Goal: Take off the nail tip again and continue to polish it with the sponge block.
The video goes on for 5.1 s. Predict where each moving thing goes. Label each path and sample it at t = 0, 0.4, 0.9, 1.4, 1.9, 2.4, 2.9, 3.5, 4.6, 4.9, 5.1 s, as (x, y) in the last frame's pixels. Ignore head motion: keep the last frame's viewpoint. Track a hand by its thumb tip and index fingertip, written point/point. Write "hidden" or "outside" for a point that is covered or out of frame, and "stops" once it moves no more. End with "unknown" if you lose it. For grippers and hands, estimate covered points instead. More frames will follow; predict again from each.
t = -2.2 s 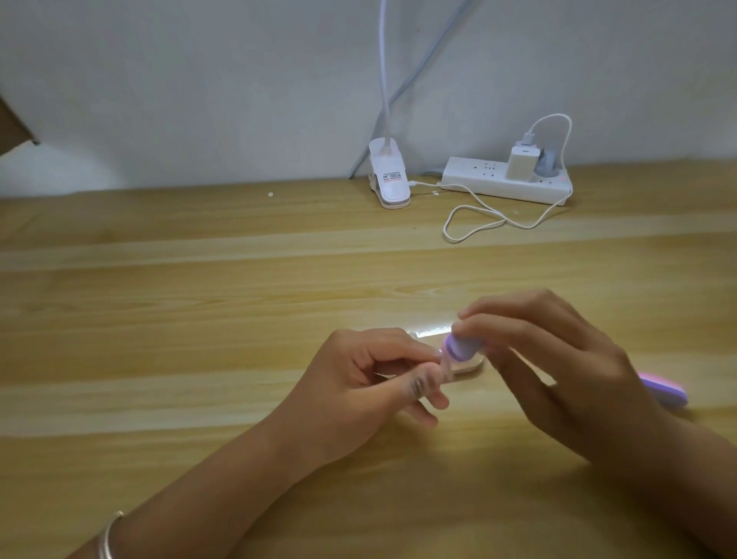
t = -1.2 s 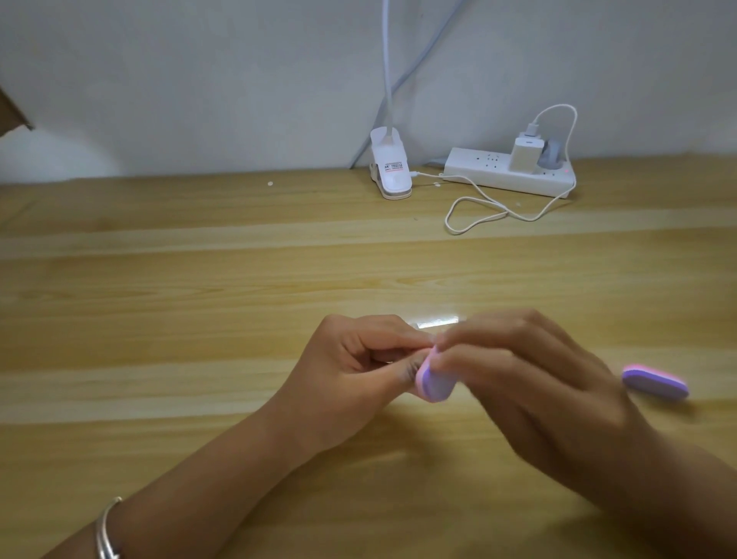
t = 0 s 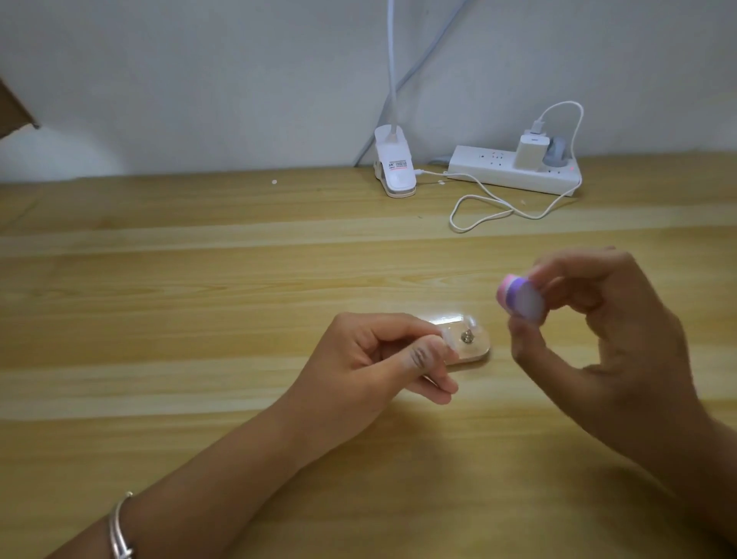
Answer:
pink and purple sponge block: (521, 299) (524, 354) (555, 317) (521, 335) (578, 299) (540, 329) (520, 276) (449, 334) (460, 327) (460, 330) (445, 348)
nail tip on metal holder: (450, 352) (464, 352) (471, 314) (448, 333) stops
nail tip on metal holder: (468, 332) (468, 332) (468, 332) (471, 328) (496, 298) (443, 335) (441, 331) (431, 318) (440, 330) (439, 329) (436, 323)
left hand: (437, 341)/(451, 352) (452, 359)/(470, 358) (424, 324)/(434, 305) (430, 358)/(417, 324) (438, 359)/(419, 308) (438, 336)/(446, 338) (435, 329)/(448, 333) (429, 330)/(442, 325) (434, 334)/(446, 332) (435, 336)/(449, 329) (435, 330)/(444, 327)
right hand: (519, 313)/(531, 285) (499, 377)/(489, 339) (473, 330)/(486, 310) (454, 343)/(458, 319) (497, 308)/(504, 297) (496, 349)/(491, 296) (509, 294)/(498, 260) (473, 333)/(451, 313) (483, 326)/(465, 305) (483, 321)/(465, 305) (477, 339)/(452, 324)

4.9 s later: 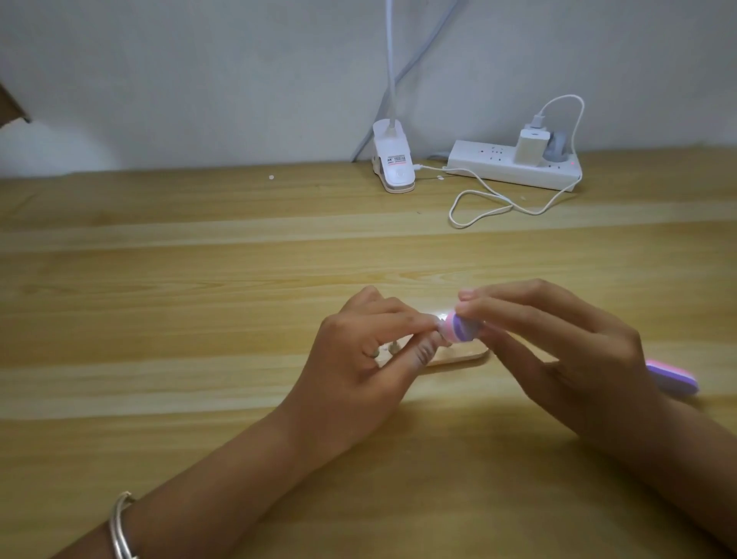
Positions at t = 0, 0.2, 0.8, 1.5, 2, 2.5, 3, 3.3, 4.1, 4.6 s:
pink and purple sponge block: (459, 327) (445, 345) (456, 329) (455, 319) (458, 315) (450, 336) (456, 355) (452, 354) (460, 344) (476, 326)
left hand: (435, 333)/(449, 327) (434, 328)/(444, 324) (428, 323)/(439, 330) (419, 319)/(427, 319) (427, 323)/(434, 326) (430, 335)/(445, 341) (439, 339)/(448, 348) (435, 330)/(445, 355) (431, 338)/(442, 374) (433, 337)/(430, 369)
right hand: (483, 318)/(465, 302) (477, 337)/(452, 321) (479, 326)/(466, 319) (483, 320)/(465, 298) (484, 320)/(466, 300) (475, 332)/(453, 312) (482, 341)/(466, 320) (474, 344)/(457, 326) (476, 338)/(463, 325) (490, 330)/(476, 311)

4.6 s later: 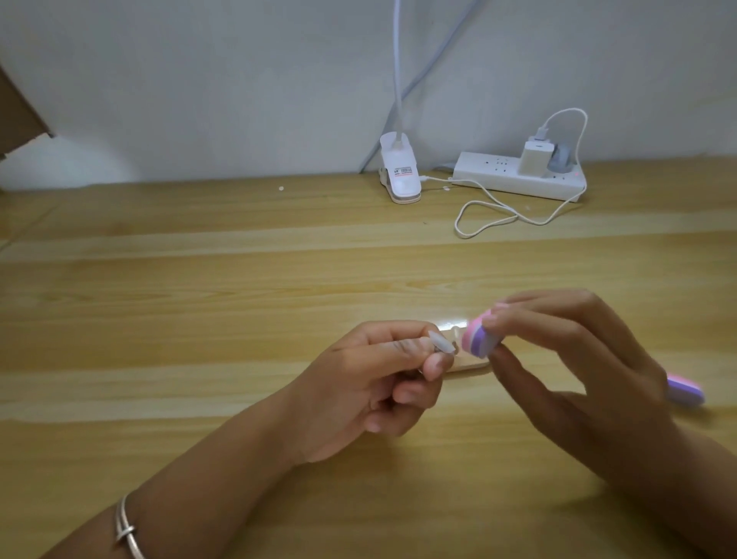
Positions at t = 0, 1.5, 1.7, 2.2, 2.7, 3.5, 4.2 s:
pink and purple sponge block: (481, 335) (472, 338) (465, 357) (451, 387) (451, 363) (455, 349) (461, 343)
left hand: (439, 345)/(436, 376) (441, 346)/(434, 377) (440, 350)/(438, 378) (458, 354)/(453, 380) (446, 344)/(442, 383) (459, 351)/(449, 388) (447, 350)/(457, 372)
right hand: (495, 339)/(480, 320) (495, 338)/(473, 317) (489, 346)/(464, 328) (482, 364)/(447, 346) (490, 348)/(461, 323) (486, 342)/(457, 321) (488, 334)/(466, 310)

